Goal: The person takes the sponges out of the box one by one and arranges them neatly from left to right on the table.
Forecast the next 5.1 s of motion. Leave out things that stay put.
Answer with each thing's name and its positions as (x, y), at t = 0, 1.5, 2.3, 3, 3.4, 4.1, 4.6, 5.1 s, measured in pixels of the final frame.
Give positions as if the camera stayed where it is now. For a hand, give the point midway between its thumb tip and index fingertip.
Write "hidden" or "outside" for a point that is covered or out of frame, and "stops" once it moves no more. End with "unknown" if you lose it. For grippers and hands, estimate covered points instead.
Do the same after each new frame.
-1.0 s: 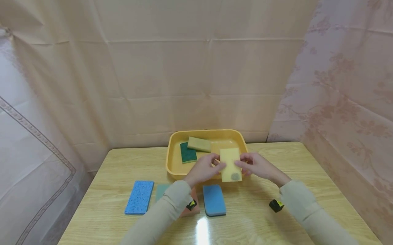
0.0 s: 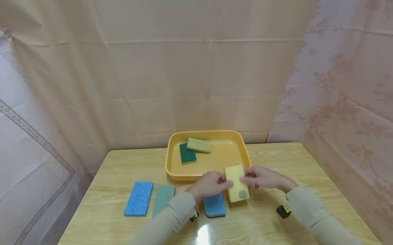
yellow sponge with round gray mark: (236, 183) (237, 190) (233, 194) (232, 195) stops
left hand: (231, 185) (228, 196) (224, 198) stops
right hand: (242, 181) (244, 188) (241, 192) (239, 194) stops

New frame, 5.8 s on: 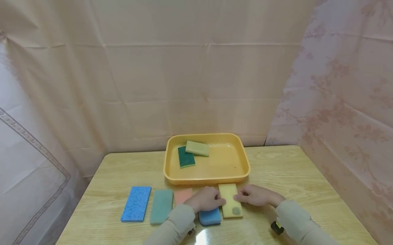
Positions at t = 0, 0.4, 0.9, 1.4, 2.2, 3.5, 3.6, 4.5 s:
left hand: (221, 203) (223, 203) (222, 191) (215, 171) (205, 155) (195, 151) stops
right hand: (239, 199) (239, 195) (228, 176) (218, 154) (207, 145) (202, 146) stops

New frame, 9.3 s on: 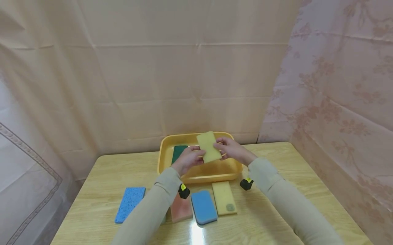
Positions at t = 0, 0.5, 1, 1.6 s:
plain yellow sponge: (209, 147) (215, 151) (217, 153) (223, 155)
left hand: (205, 150) (211, 153) (213, 155) (218, 157)
right hand: (214, 144) (221, 147) (223, 149) (230, 150)

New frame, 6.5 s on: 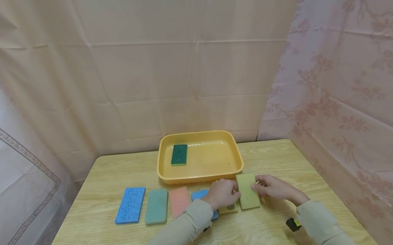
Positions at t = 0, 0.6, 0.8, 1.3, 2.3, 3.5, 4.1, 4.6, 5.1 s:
left hand: (239, 194) (239, 197) (239, 197) (237, 198) (236, 197) (237, 196) (236, 189) (229, 181) (219, 169)
right hand: (253, 186) (252, 188) (251, 188) (251, 189) (249, 186) (251, 186) (248, 180) (243, 169) (228, 159)

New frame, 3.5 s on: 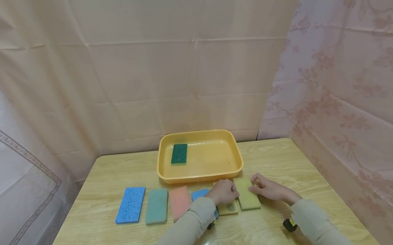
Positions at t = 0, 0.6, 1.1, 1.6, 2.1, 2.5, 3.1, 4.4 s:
left hand: (237, 196) (236, 189) (229, 181) (219, 169) (201, 154) (188, 148) (179, 147) (176, 150)
right hand: (252, 185) (248, 179) (243, 168) (228, 159) (211, 151) (203, 147) (192, 146) (182, 150)

